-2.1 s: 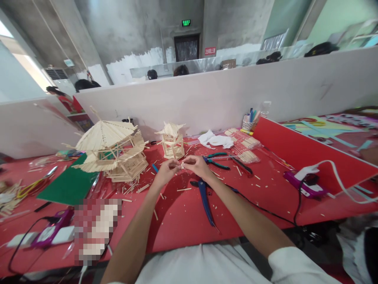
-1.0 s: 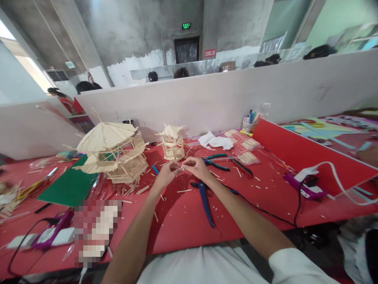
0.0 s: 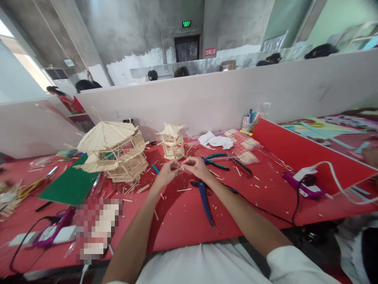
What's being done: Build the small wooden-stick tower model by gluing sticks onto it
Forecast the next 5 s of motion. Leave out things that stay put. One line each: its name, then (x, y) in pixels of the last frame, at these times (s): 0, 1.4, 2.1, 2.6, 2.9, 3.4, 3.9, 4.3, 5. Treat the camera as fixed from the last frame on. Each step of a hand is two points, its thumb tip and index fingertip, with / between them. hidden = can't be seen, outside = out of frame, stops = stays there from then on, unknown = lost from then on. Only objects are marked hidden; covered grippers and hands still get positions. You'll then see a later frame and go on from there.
thin wooden stick: (184, 189) (184, 189) (184, 189) (184, 189) (184, 189) (186, 190) (182, 162) (181, 161) (183, 159)
left hand: (184, 170)/(180, 168) (185, 169)/(180, 166) (186, 169)/(181, 168) (173, 181)/(176, 180) (181, 189)/(183, 190) (180, 192)/(182, 193) (182, 166)/(180, 165) (183, 166)/(179, 165) (184, 168)/(184, 164)

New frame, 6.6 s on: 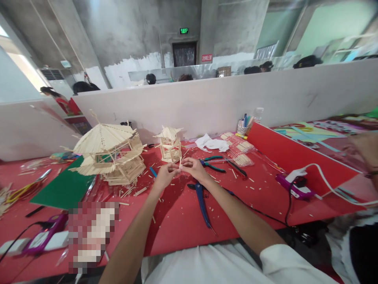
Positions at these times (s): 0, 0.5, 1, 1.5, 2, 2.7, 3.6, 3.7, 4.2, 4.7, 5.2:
blue-handled cutter: (201, 200) (201, 200) (201, 200) (201, 200) (201, 200) (201, 200) (201, 200) (201, 200) (201, 200) (204, 198) (199, 173)
thin wooden stick: (180, 163) (179, 164) (177, 165) (179, 167) (181, 166) (181, 165) (179, 166) (178, 166) (177, 166) (174, 165) (169, 162)
left hand: (183, 170)/(179, 170) (183, 170)/(179, 169) (181, 170)/(178, 172) (181, 175)/(180, 176) (184, 173)/(181, 174) (184, 173)/(183, 174) (182, 171)/(179, 174) (182, 171)/(179, 174) (181, 171)/(179, 172) (178, 169)/(176, 171) (174, 167)/(172, 169)
right hand: (180, 168)/(181, 164) (181, 166)/(181, 166) (180, 169)/(180, 169) (181, 169)/(179, 168) (181, 170)/(181, 169) (181, 168)/(181, 167) (193, 157)/(190, 155) (199, 157)/(198, 154) (196, 173)/(201, 173) (198, 199)/(199, 187) (192, 164)/(191, 165)

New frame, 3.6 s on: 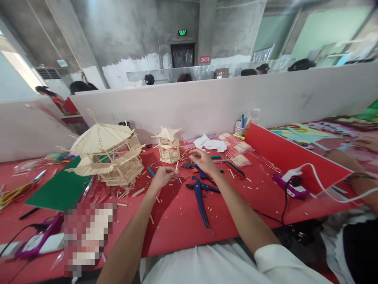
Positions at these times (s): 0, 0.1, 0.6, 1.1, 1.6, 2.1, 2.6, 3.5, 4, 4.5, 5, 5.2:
blue-handled cutter: (200, 196) (200, 196) (200, 196) (203, 198) (198, 173) (195, 164) (194, 161) (204, 156) (192, 162) (197, 156) stops
thin wooden stick: (177, 166) (176, 166) (175, 166) (172, 165) (168, 163) (173, 164) (176, 165) (184, 173) (184, 173) (180, 167) (182, 170) (183, 170)
left hand: (181, 172)/(178, 174) (180, 172)/(178, 174) (179, 171)/(177, 173) (176, 169)/(174, 171) (172, 167)/(170, 169) (177, 169)/(175, 171) (179, 171)/(178, 172) (188, 180)/(187, 181) (186, 181)/(185, 183) (183, 174)/(183, 175) (185, 176)/(184, 179) (186, 177)/(185, 179)
right hand: (191, 157)/(189, 155) (198, 157)/(196, 154) (195, 173)/(199, 173) (196, 199)/(197, 187) (190, 164)/(190, 165) (193, 156)/(194, 162) (191, 153)/(191, 164) (211, 151)/(198, 156) (194, 153)/(184, 162) (201, 149)/(189, 154) (202, 150)/(192, 159) (200, 151)/(189, 159)

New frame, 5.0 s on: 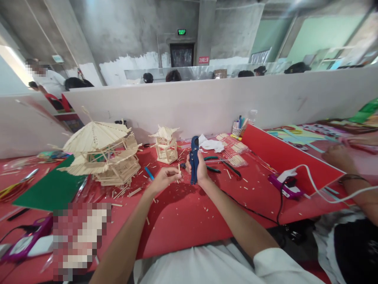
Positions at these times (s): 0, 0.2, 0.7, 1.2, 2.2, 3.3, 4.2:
thin wooden stick: (179, 170) (180, 170) (179, 169) (180, 167) (177, 165) (181, 169) (170, 162)
left hand: (182, 176)/(181, 179) (183, 177)/(182, 179) (183, 177)/(181, 179) (183, 175)/(181, 177) (181, 175)/(180, 175) (184, 176)/(183, 178) (174, 165)/(172, 168)
right hand: (199, 150)/(189, 159) (197, 151)/(187, 159) (197, 151)/(186, 159) (197, 151)/(186, 159) (195, 153)/(184, 163) (197, 151)/(184, 161) (205, 148)/(190, 151)

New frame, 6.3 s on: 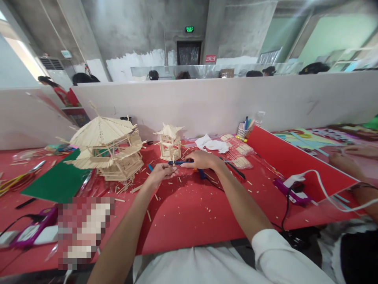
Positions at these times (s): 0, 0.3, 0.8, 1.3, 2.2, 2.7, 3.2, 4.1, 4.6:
blue-handled cutter: (190, 163) (190, 164) (190, 165) (185, 166) (184, 169) stops
thin wooden stick: (174, 163) (174, 163) (174, 163) (170, 164) (169, 166) (168, 166) (167, 166) (166, 166) hidden
left hand: (178, 170)/(176, 171) (178, 171)/(176, 171) (179, 171)/(176, 171) (174, 171)/(171, 172) (173, 175)/(171, 176) (172, 174)/(169, 174) (172, 172)/(168, 173) (170, 172)/(167, 174) (165, 186)/(161, 185)
right hand: (183, 168)/(188, 167) (183, 168)/(189, 167) (183, 167)/(188, 167) (178, 166)/(185, 166) (176, 168)/(185, 173) (175, 168)/(184, 171) (176, 166)/(184, 169) (174, 167)/(181, 172) (176, 169)/(185, 172)

